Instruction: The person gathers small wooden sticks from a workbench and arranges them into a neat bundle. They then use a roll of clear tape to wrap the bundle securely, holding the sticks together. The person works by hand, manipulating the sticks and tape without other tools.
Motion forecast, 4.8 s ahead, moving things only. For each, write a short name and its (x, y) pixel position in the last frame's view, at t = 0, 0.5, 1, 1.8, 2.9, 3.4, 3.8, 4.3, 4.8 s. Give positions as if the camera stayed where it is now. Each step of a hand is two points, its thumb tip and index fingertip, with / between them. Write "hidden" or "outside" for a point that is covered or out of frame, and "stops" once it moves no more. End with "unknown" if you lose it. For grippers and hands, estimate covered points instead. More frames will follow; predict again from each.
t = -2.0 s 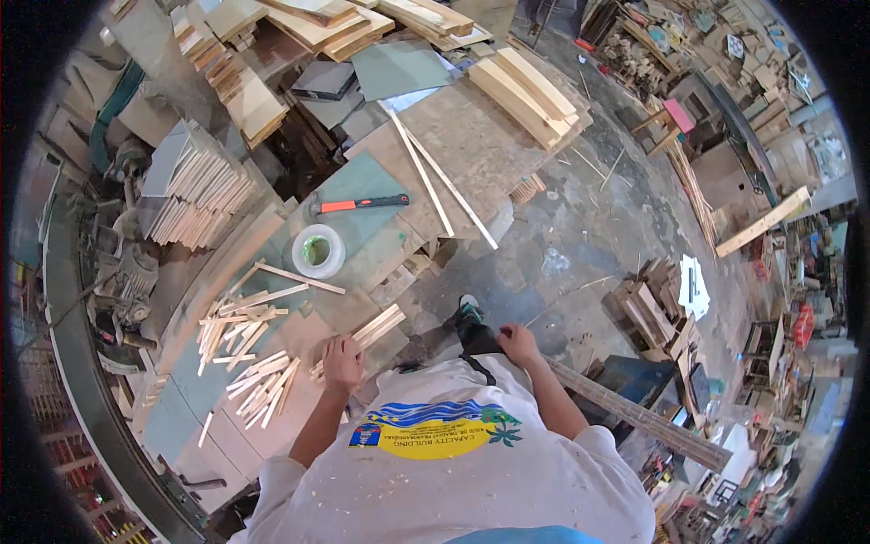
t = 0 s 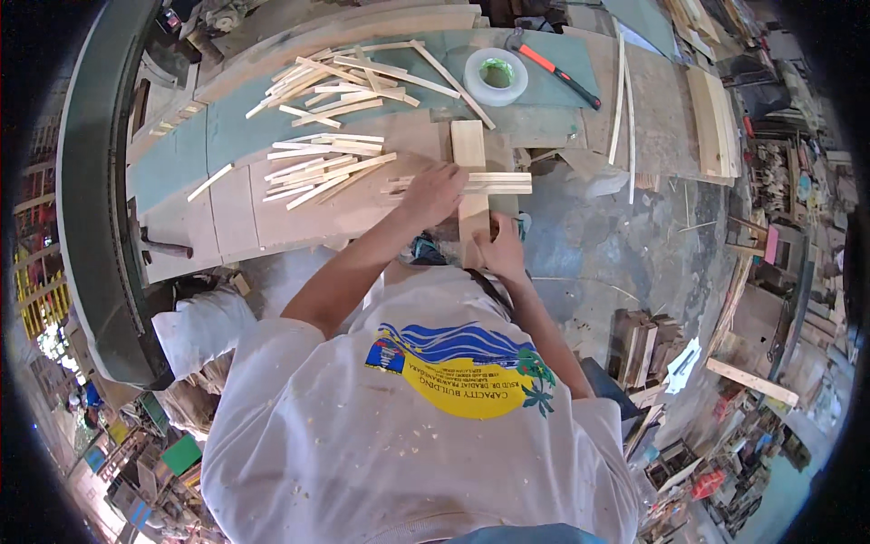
roll of clear tape: (496, 76) (496, 76) (492, 74) (537, 143) (500, 179) (515, 231) (523, 308) (541, 263) (550, 268)
left hand: (458, 198)/(456, 182) (464, 198)/(463, 174) (503, 107)/(505, 83) (522, 123)/(529, 69) (467, 161)/(465, 154) (497, 221)/(494, 209) (464, 207)/(464, 196) (449, 139)/(447, 119) (465, 126)/(442, 101)
right hand: (476, 234)/(494, 214) (481, 237)/(489, 224) (518, 242)/(524, 232) (511, 187)/(520, 163) (493, 214)/(514, 168) (510, 241)/(523, 200) (522, 300)/(525, 280) (530, 280)/(541, 250) (538, 292)/(554, 251)

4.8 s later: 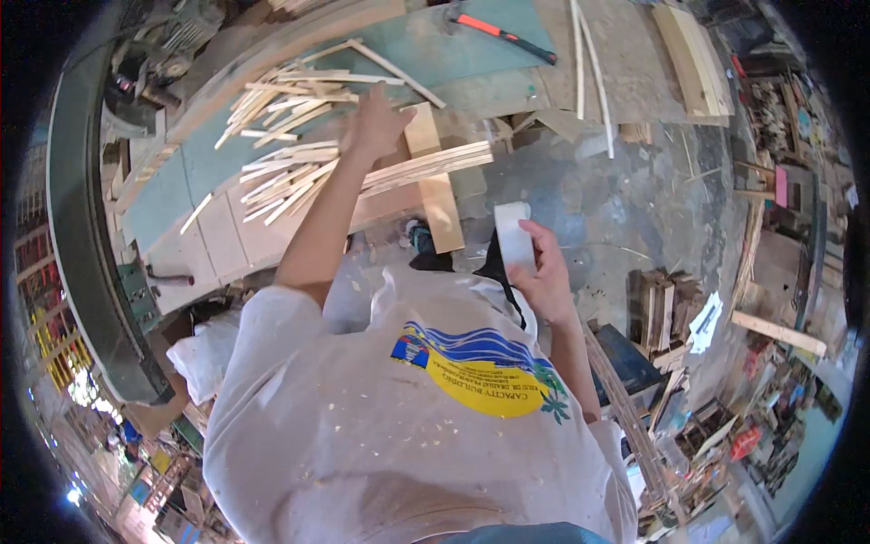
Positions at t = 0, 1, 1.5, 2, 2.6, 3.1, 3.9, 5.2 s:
roll of clear tape: (515, 241) (496, 237) (504, 233) (511, 215) (499, 203) (505, 199) (513, 207) (502, 210)
left hand: (414, 110)/(388, 91) (483, 227)/(480, 218) (480, 188)/(476, 160) (459, 176)/(455, 149) (474, 178)/(474, 151) (475, 175)/(482, 139) (466, 174)/(468, 142) (493, 160)/(492, 150)
right hand: (511, 268)/(523, 222) (493, 250)/(506, 211) (504, 222)/(504, 223) (508, 199)/(508, 204) (500, 172)/(497, 179) (506, 179)/(500, 175) (517, 204)/(510, 185) (498, 182)/(497, 180)

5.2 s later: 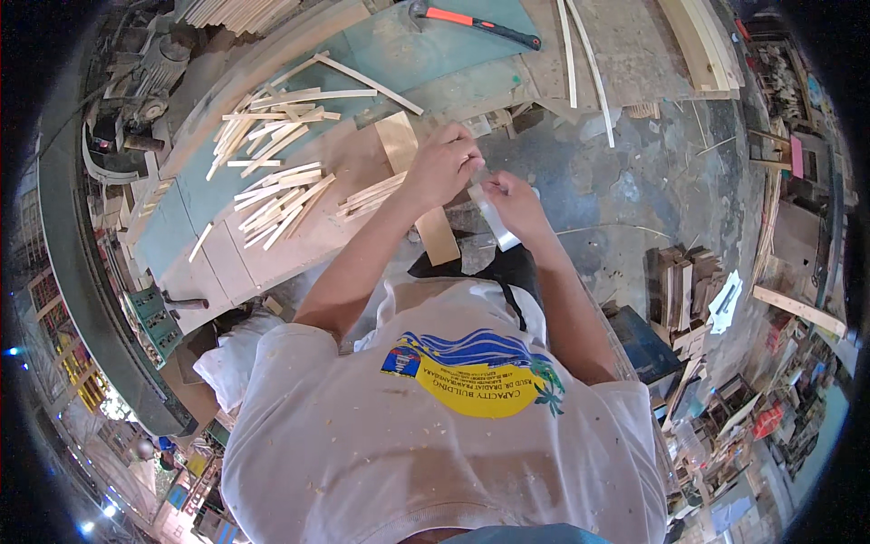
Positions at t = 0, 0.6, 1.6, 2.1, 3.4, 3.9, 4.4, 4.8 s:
roll of clear tape: (495, 215) (490, 209) (496, 215) (518, 192) (465, 262) (468, 254) (478, 241) (480, 155)
bundle of thin wooden sticks: (409, 181) (412, 181) (419, 181) (453, 180) (383, 240) (386, 235) (401, 250) (395, 229)
left hand: (478, 166)/(475, 155) (446, 182)/(452, 139) (455, 179)/(487, 156) (484, 188)/(512, 142) (435, 256)/(440, 215) (435, 255)/(433, 221) (443, 273)/(442, 242) (440, 243)/(433, 218)
right hand: (487, 187)/(487, 183) (484, 175)/(481, 178) (489, 179)/(489, 182) (511, 178)/(524, 146) (481, 252)/(476, 216) (474, 252)/(476, 202) (473, 200)/(465, 190) (487, 132)/(490, 103)

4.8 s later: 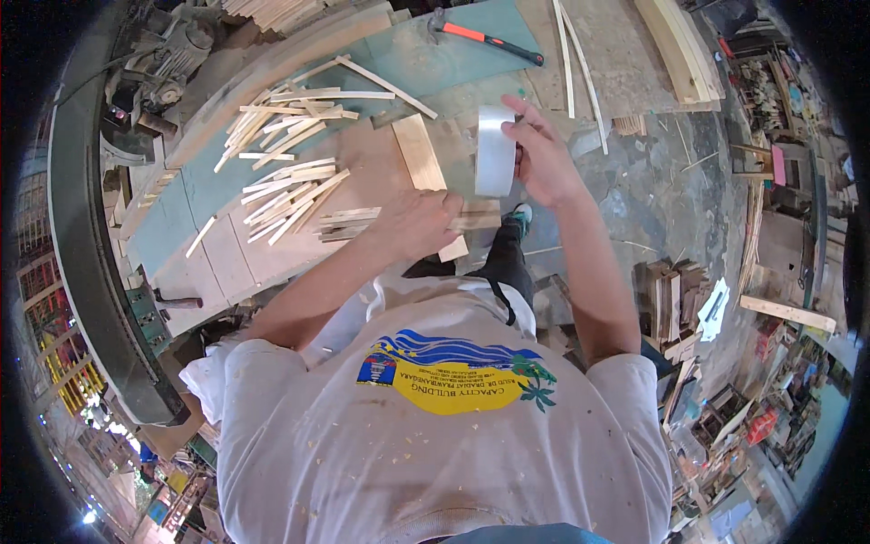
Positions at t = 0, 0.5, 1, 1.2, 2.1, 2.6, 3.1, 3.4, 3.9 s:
roll of clear tape: (495, 151) (508, 197) (503, 238) (509, 225) (491, 158) (477, 201) (497, 189) (494, 232) (491, 234)
bundle of thin wooden sticks: (411, 220) (408, 188) (410, 169) (423, 182) (432, 236) (429, 206) (431, 196) stops
left hand: (453, 235)/(446, 212) (454, 185)/(448, 166) (454, 178)/(438, 142) (464, 192)/(448, 159) (482, 249)/(465, 221) (472, 212)/(462, 194) (470, 202)/(462, 182) (467, 200)/(457, 180) (466, 198)/(456, 176)
right hand: (503, 128)/(503, 106) (499, 169)/(493, 149) (488, 214)/(484, 197) (494, 209)/(488, 193) (492, 132)/(490, 106) (474, 172)/(475, 163) (493, 152)/(488, 151) (482, 203)/(478, 201) (478, 210)/(476, 210)

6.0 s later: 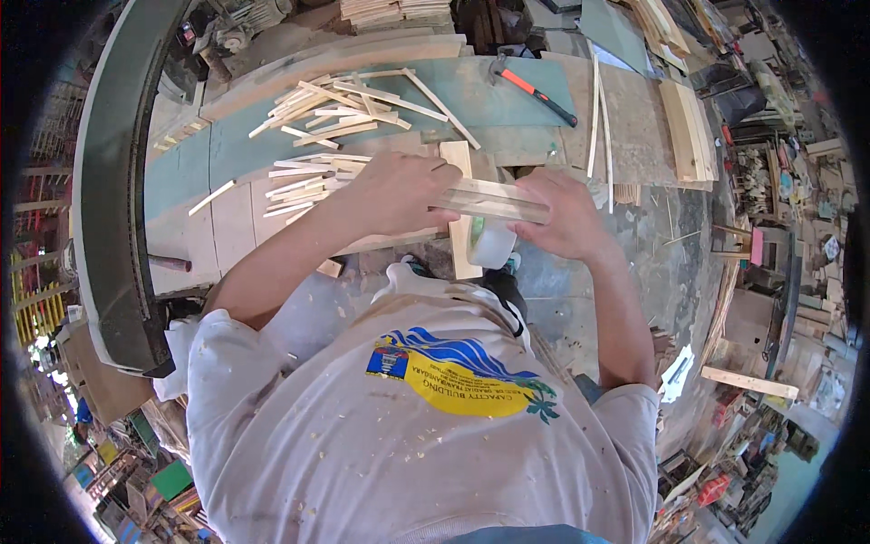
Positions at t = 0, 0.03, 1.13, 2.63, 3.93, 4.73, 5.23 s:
roll of clear tape: (492, 241) (493, 240) (514, 240) (527, 231) (557, 233) (549, 223) (545, 239)
bundle of thin wooden sticks: (442, 192) (441, 192) (465, 201) (474, 193) (503, 203) (497, 187) (494, 207)
left hand: (451, 218)/(440, 185) (452, 219)/(440, 186) (455, 224)/(447, 190) (471, 217)/(461, 186) (503, 203)/(493, 219) (488, 216)/(477, 198) (483, 232)/(474, 213)
right hand: (517, 228)/(519, 189) (518, 228)/(519, 190) (529, 226)/(532, 188) (514, 196)/(515, 184) (544, 198)/(533, 185) (535, 182)/(528, 180) (535, 198)/(529, 194)

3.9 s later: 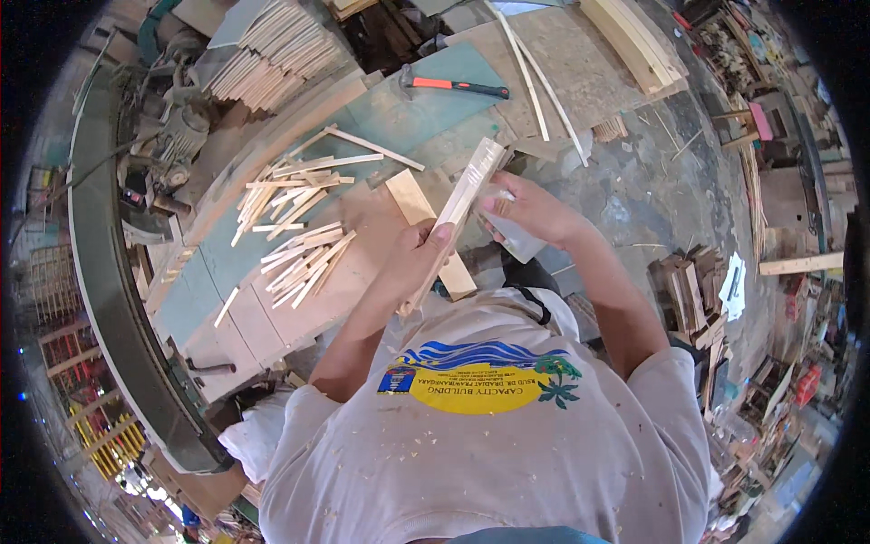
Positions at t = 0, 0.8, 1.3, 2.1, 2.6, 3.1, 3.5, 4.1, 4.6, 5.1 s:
roll of clear tape: (514, 228) (505, 219) (509, 236) (502, 238) (482, 232) (446, 228) (410, 245) (396, 282) (389, 305) (381, 269)
bundle of thin wooden sticks: (451, 222) (444, 205) (450, 226) (454, 230) (439, 235) (411, 244) (386, 254) (386, 237) (378, 232) (354, 196)
left hand: (447, 224)/(452, 238) (446, 238)/(431, 224) (447, 255)/(434, 239) (445, 259)/(427, 233) (439, 263)/(419, 243) (410, 268)/(387, 251) (393, 278)/(374, 249) (351, 225)/(362, 213) (307, 225)/(354, 190) (318, 203)/(349, 178)
right hand: (479, 204)/(474, 189) (468, 189)/(468, 184) (478, 203)/(478, 197) (487, 225)/(482, 206) (467, 226)/(473, 190) (447, 235)/(444, 201) (441, 225)/(428, 194) (408, 263)/(418, 247) (402, 259)/(408, 250) (394, 245)/(402, 206)

